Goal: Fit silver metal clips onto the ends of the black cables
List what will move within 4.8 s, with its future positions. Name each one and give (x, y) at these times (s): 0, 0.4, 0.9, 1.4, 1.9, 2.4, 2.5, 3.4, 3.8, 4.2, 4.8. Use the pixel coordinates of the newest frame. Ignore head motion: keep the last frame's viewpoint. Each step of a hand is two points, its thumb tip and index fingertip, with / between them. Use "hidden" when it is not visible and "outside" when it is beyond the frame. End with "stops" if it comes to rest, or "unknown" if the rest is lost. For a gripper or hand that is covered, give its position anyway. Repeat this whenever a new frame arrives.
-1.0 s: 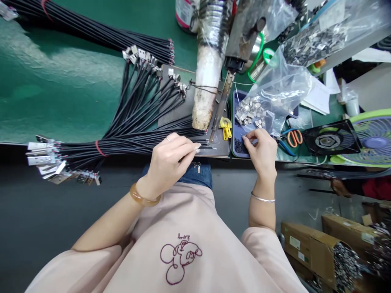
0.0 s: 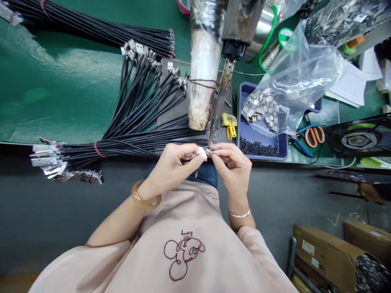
silver metal clip: (208, 151) (207, 151) (206, 151) (214, 152) (211, 146) (212, 144) (212, 144) (212, 155) (210, 150) (210, 148) (212, 147)
left hand: (206, 155)/(201, 168) (205, 156)/(200, 166) (204, 157)/(198, 168) (203, 155)/(201, 160) (205, 149)/(204, 157) (205, 146)/(203, 155) (205, 147)/(202, 156) (205, 156)/(207, 163) (202, 152)/(205, 158) (203, 150)/(205, 155) (207, 152)/(208, 155)
right hand: (213, 156)/(209, 156) (209, 157)/(207, 158) (210, 158)/(207, 158) (220, 166)/(218, 162) (214, 156)/(214, 160) (212, 154)/(211, 159) (212, 155)/(210, 160) (217, 156)/(217, 158) (215, 155)/(213, 158) (214, 152)/(212, 157) (217, 157)/(215, 161)

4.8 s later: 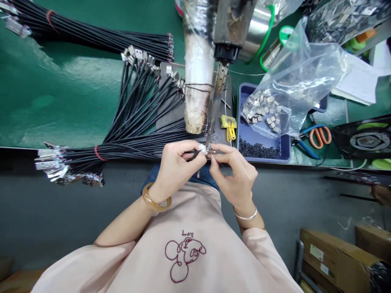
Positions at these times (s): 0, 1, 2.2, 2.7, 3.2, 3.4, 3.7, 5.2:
black cable: (148, 155) (145, 156) (145, 157) (144, 156) (143, 157) (141, 158) (137, 158) (144, 157)
silver metal clip: (210, 151) (207, 148) (206, 150) (207, 152) (208, 154) (205, 165) (200, 192) (210, 155)
thin solder wire: hidden hidden hidden hidden (229, 129) (227, 129) (242, 99) (226, 129)
left hand: (204, 155)/(205, 158) (201, 150)/(203, 150) (200, 151)/(202, 152) (200, 154)/(202, 155) (198, 163)/(200, 168) (198, 169)/(199, 175) (201, 188)/(192, 193) (201, 163)/(200, 168)
right hand: (214, 160)/(212, 164) (209, 153)/(207, 158) (209, 158)/(208, 163) (210, 161)/(208, 165) (205, 163)/(207, 166) (213, 166)/(213, 173) (246, 137)/(246, 138) (211, 155)/(210, 164)

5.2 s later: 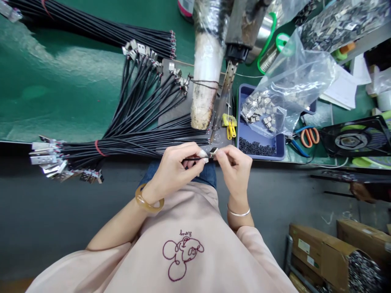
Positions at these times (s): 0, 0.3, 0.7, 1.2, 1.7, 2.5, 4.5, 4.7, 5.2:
silver metal clip: (213, 151) (215, 151) (211, 157) (215, 151) (211, 147) (210, 148) (211, 169) (202, 164) hidden
thin solder wire: (229, 126) (228, 125) (228, 124) (227, 127) (223, 127) (223, 126) (263, 140) (251, 99) hidden
left hand: (204, 159)/(204, 163) (204, 155)/(207, 159) (205, 157)/(207, 163) (204, 151)/(206, 156) (204, 148)/(207, 153) (205, 148)/(205, 156) (205, 168)/(207, 172) (202, 167)/(204, 166) (196, 144)/(199, 147)
right hand: (214, 151)/(213, 160) (219, 155)/(216, 159) (214, 156)/(212, 157) (235, 155)/(238, 150) (214, 149)/(214, 152) (214, 149)/(213, 154) (266, 156)/(274, 147) (257, 140)/(260, 144) (265, 123)/(266, 124)

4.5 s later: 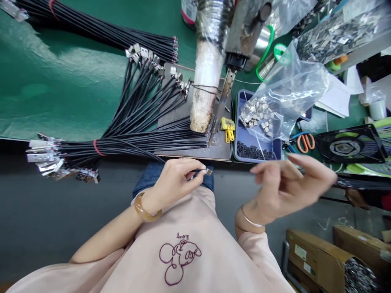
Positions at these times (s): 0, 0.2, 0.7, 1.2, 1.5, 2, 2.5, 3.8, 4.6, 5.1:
silver metal clip: (208, 172) (200, 166) hidden hidden hidden hidden hidden hidden hidden hidden
silver metal clip: hidden hidden hidden (244, 149) (218, 151) (209, 151) (215, 154) (212, 146) (212, 146) (210, 151)
thin solder wire: (260, 145) (250, 105) hidden hidden hidden hidden (226, 130) (226, 129) (225, 135) hidden
left hand: (203, 171)/(205, 175) (200, 169)/(202, 168) (195, 146)/(197, 150) (200, 162)/(203, 162) (203, 155)/(206, 159) (205, 158)/(203, 164) (204, 156)/(204, 161) (203, 151)/(203, 158) (204, 151)/(201, 161) (202, 153)/(204, 160)
right hand: (263, 160)/(271, 152) (254, 144)/(258, 148) (263, 128)/(263, 129) (242, 150)/(250, 156) (220, 156)/(219, 156) (211, 158)/(208, 160) (218, 162)/(217, 160) (211, 156)/(211, 160) (209, 158)/(208, 160) (214, 155)/(214, 160)

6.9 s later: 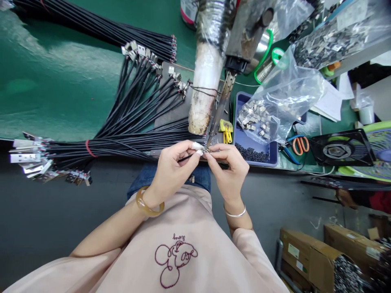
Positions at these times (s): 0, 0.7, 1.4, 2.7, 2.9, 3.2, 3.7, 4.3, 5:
silver metal clip: (206, 151) (209, 155) (209, 170) (208, 154) (207, 154) (208, 159) (210, 157) (208, 152) (209, 164)
thin solder wire: hidden hidden (240, 122) (225, 132) (224, 131) (225, 131) (224, 131) (223, 132) (243, 110)
left hand: (202, 153)/(203, 153) (201, 155)/(202, 158) (199, 168)/(199, 174) (199, 160)/(197, 166) (199, 162)/(197, 168) (201, 163)/(202, 168) (202, 159)/(201, 165) (201, 154)/(201, 160) (201, 165)/(202, 171)
right hand: (209, 154)/(208, 158) (221, 160)/(222, 160) (240, 142)/(238, 146) (211, 155)/(208, 163) (206, 156)/(206, 166) (209, 156)/(208, 161) (246, 164)/(251, 156) (212, 156)/(211, 158) unknown

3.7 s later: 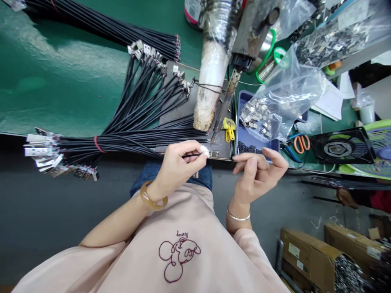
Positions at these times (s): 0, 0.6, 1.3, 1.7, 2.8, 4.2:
thin solder wire: (229, 128) (228, 128) (246, 108) (253, 100) (246, 99) hidden
left hand: (207, 155)/(206, 161) (205, 150)/(206, 156) (206, 161)/(206, 166) (197, 155)/(200, 156) (201, 156)/(206, 158) (207, 161)/(205, 165)
right hand: (250, 159)/(255, 151) (216, 152)/(216, 154) unknown

